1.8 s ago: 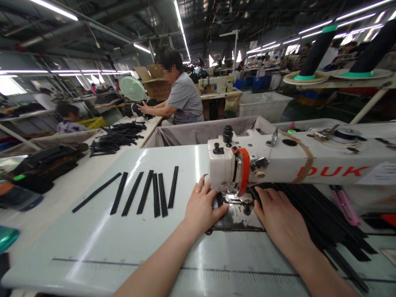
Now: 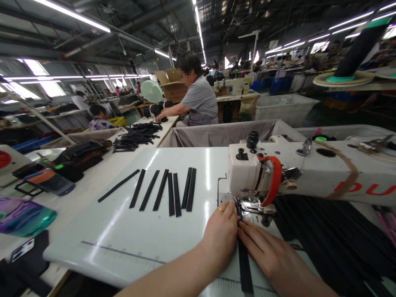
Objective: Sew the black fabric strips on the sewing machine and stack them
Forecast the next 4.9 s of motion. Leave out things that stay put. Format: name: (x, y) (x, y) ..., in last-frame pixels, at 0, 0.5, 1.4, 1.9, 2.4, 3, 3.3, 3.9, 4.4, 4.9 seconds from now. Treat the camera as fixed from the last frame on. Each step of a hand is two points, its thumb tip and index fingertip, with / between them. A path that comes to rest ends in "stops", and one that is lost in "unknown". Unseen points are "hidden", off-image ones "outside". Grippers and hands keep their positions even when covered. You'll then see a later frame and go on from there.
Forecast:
black fabric strip: (244, 256) (245, 253) (243, 231) (240, 211) (239, 207) (239, 206) (240, 205) (238, 221) (237, 237) (244, 239)
left hand: (237, 217)/(242, 213) (240, 220)/(240, 220) (237, 211)/(239, 219) (238, 212)/(242, 218) (237, 214)/(241, 213) (239, 210)/(241, 214) (240, 213)/(243, 214) (220, 184)/(224, 185) (236, 216)/(239, 213) (237, 216)/(242, 220)
right hand: (262, 247)/(237, 230) (264, 245)/(238, 229) (259, 242)/(244, 242) (255, 228)/(239, 222) (256, 225)/(241, 216) (256, 223)/(241, 214) (256, 224)/(241, 215) (258, 225)/(243, 216) (249, 289)/(235, 235) (258, 283)/(241, 234)

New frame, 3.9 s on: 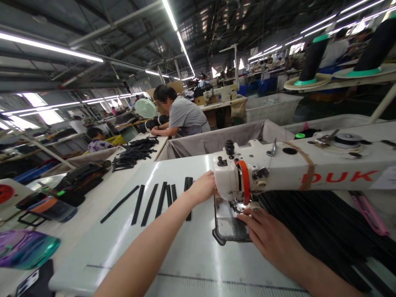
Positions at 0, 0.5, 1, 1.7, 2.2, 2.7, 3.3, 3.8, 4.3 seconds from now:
black fabric strip: (235, 223) (235, 239) (242, 240) (242, 237) (237, 217) (235, 208) hidden hidden hidden
left hand: (215, 190)/(219, 190) (232, 219)/(234, 215) (233, 218)/(238, 222) (233, 216)/(238, 218) (232, 216)/(239, 216) stops
right hand: (252, 225)/(238, 217) (249, 288)/(233, 237) (257, 282)/(238, 236) (256, 269)/(238, 236) (251, 246)/(240, 237) (246, 230)/(233, 215) (245, 229)/(233, 216) (245, 230)/(233, 216) (246, 230)/(234, 220)

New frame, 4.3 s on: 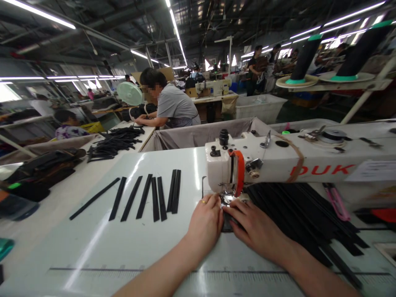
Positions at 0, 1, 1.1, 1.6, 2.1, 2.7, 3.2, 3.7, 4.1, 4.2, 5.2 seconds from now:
black fabric strip: hidden (245, 226) (242, 229) (221, 249) (230, 248) (232, 249) (232, 245) (226, 222) (223, 209) (223, 205) (223, 202)
left hand: (222, 208)/(227, 206) (239, 214)/(238, 224) (237, 218)/(235, 223) (220, 208)/(223, 204) (222, 209)/(225, 214) (223, 207)/(225, 213) (223, 206)/(225, 214) (220, 204)/(226, 209) stops
right hand: (233, 221)/(223, 211) (235, 226)/(235, 226) (234, 227)/(232, 225) (240, 237)/(222, 231) (241, 231)/(223, 223) (240, 229)/(222, 223) (241, 227)/(222, 220) (239, 233)/(230, 240) (239, 223)/(224, 223) (239, 222)/(224, 220) (237, 220)/(223, 212)

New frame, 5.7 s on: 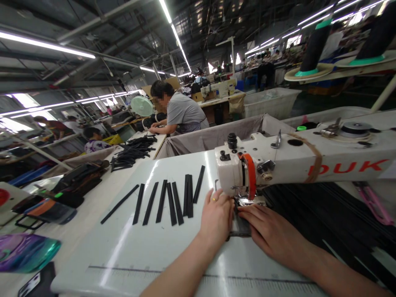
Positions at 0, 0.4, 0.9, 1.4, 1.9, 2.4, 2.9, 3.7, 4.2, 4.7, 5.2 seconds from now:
black fabric strip: (199, 185) (171, 181) (171, 188) stops
black fabric strip: (236, 203) (223, 197) (210, 191) (242, 232) (244, 236) (245, 237) (245, 236) (238, 208) (236, 201) hidden hidden
black fabric strip: (190, 196) (168, 189) (170, 198) stops
black fabric strip: (186, 195) (166, 196) stops
black fabric strip: (177, 204) (163, 204) stops
black fabric strip: (171, 204) (160, 205) stops
left hand: (229, 202)/(234, 203) (185, 191)/(192, 182) (214, 193)/(216, 197) (234, 212)/(239, 209) (237, 214)/(241, 212) (237, 215)/(241, 215) (237, 213)/(241, 213) (235, 211)/(242, 212) (236, 213)/(242, 209) (236, 213)/(240, 204) (236, 215)/(242, 206)
right hand: (253, 223)/(238, 215) (253, 223)/(238, 215) (255, 227)/(236, 220) (253, 269)/(238, 226) (255, 268)/(241, 231) (258, 270)/(241, 231) (257, 267)/(241, 230) (252, 231)/(241, 225) (248, 221)/(237, 209) (249, 221)/(238, 210) (250, 221)/(241, 216)

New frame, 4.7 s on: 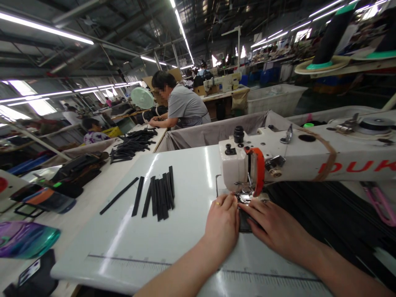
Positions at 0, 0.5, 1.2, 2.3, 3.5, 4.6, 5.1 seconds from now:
black fabric strip: hidden hidden (192, 186) (186, 193) stops
black fabric strip: hidden hidden (265, 208) (251, 253) (247, 234) (238, 203) (237, 199)
left hand: (237, 209)/(241, 200) (237, 211)/(243, 203) (211, 199)/(215, 199) (237, 205)/(241, 207) (236, 202)/(241, 208) stops
right hand: (250, 218)/(239, 207) (251, 218)/(242, 213) (267, 213)/(268, 205) (256, 229)/(236, 215) (256, 223)/(238, 217) (256, 221)/(239, 212) (256, 219)/(238, 210)

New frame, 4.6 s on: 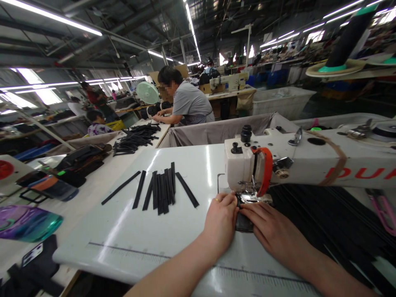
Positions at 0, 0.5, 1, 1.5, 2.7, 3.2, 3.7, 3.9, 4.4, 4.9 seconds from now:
black fabric strip: (187, 190) (187, 190) (183, 185) (178, 189) stops
black fabric strip: (239, 202) (238, 199) (236, 199) (219, 195) (244, 231) (245, 229) (240, 207) (239, 203) (238, 198) (225, 189)
left hand: (237, 204)/(244, 208) (238, 203)/(242, 210) (212, 194)/(213, 193) (215, 189)/(217, 191) (240, 224)/(243, 212) (239, 221)/(243, 209) (239, 215)/(243, 207) (239, 215)/(243, 207) (238, 211)/(242, 205) (238, 209)/(241, 201)
right hand: (256, 221)/(239, 211) (256, 220)/(239, 209) (254, 220)/(239, 209) (253, 230)/(235, 222) (251, 264)/(242, 236) (253, 257)/(242, 234) (250, 234)/(244, 231) (249, 226)/(241, 217) (247, 220)/(238, 206) (249, 219)/(239, 207)

